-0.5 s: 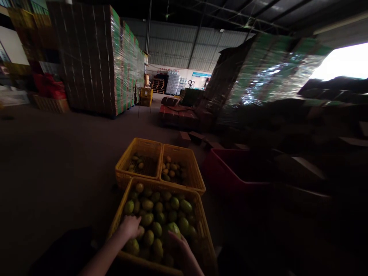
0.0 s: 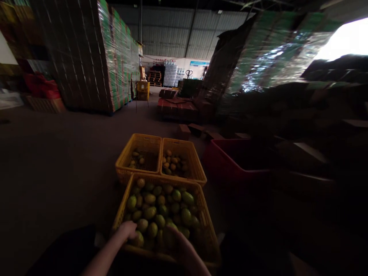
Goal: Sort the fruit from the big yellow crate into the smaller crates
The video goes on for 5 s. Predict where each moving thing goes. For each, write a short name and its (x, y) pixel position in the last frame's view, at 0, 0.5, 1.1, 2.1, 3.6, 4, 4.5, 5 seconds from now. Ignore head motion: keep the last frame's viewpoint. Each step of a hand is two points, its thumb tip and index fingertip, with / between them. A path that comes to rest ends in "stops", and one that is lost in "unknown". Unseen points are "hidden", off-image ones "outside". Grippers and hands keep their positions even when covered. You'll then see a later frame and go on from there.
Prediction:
smooth yellow lemon: (137, 239) (137, 239) (134, 225) (213, 216) (182, 218) (182, 213) (183, 219) (179, 204)
wrinkled green lemon: hidden hidden hidden hidden (159, 208) (156, 206) (163, 212) (152, 199)

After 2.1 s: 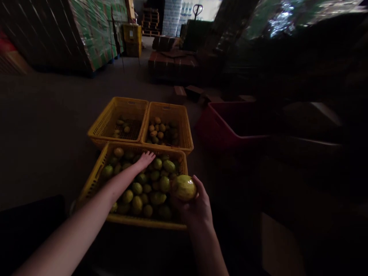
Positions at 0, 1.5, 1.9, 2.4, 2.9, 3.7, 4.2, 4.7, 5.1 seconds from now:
smooth yellow lemon: (183, 188) (124, 200) (133, 189) (136, 195) (136, 177) (114, 183) (108, 189) (120, 184) (128, 181)
wrinkled green lemon: hidden (115, 181) (114, 178) (115, 186) (115, 169) (113, 173) (107, 179) (113, 170) (116, 171)
left hand: (148, 161)/(156, 158) (105, 163)/(124, 160) (114, 160)/(122, 164) (119, 168)/(126, 174) (107, 159)/(115, 157) (108, 156)/(115, 158) (104, 162)/(107, 161) (109, 156)/(114, 160) (111, 156)/(117, 159)
right hand: (190, 175)/(185, 177) (138, 177)/(140, 176) (149, 169)/(148, 168) (152, 172)/(147, 174) (149, 168)/(147, 168) (122, 186)/(135, 166) (116, 202)/(133, 170) unknown

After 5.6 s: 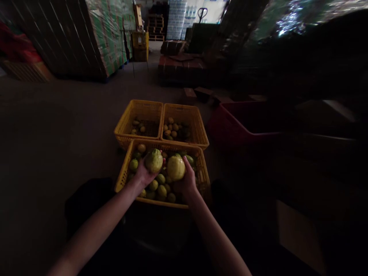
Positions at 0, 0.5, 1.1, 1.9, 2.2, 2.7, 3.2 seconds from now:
smooth yellow lemon: (176, 168) (178, 165) (180, 161) (183, 161) stops
wrinkled green lemon: (154, 161) (155, 166) (155, 157) (163, 157) stops
left hand: (152, 154)/(158, 149) (153, 151)/(158, 156) (154, 146)/(161, 145) (158, 147)/(163, 140) (160, 147)/(164, 144) (160, 148)/(164, 143) (161, 149)/(164, 142)

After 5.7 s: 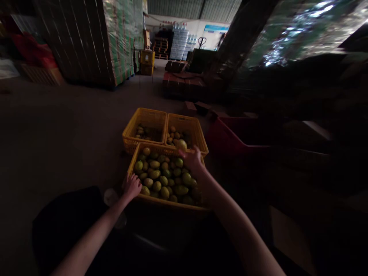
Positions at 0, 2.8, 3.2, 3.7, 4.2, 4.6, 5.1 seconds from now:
smooth yellow lemon: (181, 145) (181, 131) stops
yellow-green lemon: hidden (147, 156) (169, 161) (170, 165) (163, 157) (163, 154) (164, 149)
round dull green lemon: hidden (187, 159) (189, 168) (191, 171) (185, 166) (185, 159) (194, 152)
left hand: (139, 184)/(141, 184) (144, 144)/(152, 145) (171, 147)/(172, 157) (174, 152)/(174, 161) (159, 149)/(165, 147) (161, 152)/(169, 153) (166, 149)/(161, 143)
right hand: (194, 142)/(188, 141) (191, 150)/(183, 152) (192, 157)/(183, 159) (195, 160)/(185, 163) (188, 157)/(182, 155) (190, 158)/(184, 156) (187, 159)/(197, 149)

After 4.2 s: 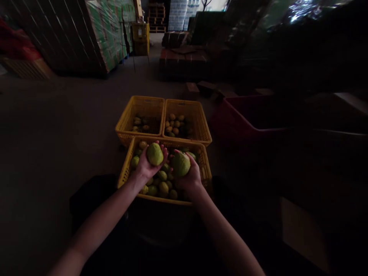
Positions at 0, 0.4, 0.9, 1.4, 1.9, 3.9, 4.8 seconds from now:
yellow-green lemon: (155, 154) (156, 150) (154, 145) (159, 151) (140, 155) (147, 159) (144, 163)
round dull green lemon: (181, 164) (180, 156) (189, 148) (178, 151) (189, 162) (179, 167) (177, 164)
left hand: (150, 145)/(157, 142) (153, 149)/(163, 148) (156, 146)/(151, 138) (160, 160)/(153, 143) (136, 140)/(143, 143) (147, 141)/(152, 150) (143, 154)/(150, 156)
right hand: (184, 152)/(177, 151) (186, 154)/(179, 152) (181, 157)/(193, 144) (172, 164)/(182, 145) (195, 147)/(185, 151) (182, 154)/(176, 155) (179, 155)/(180, 154)

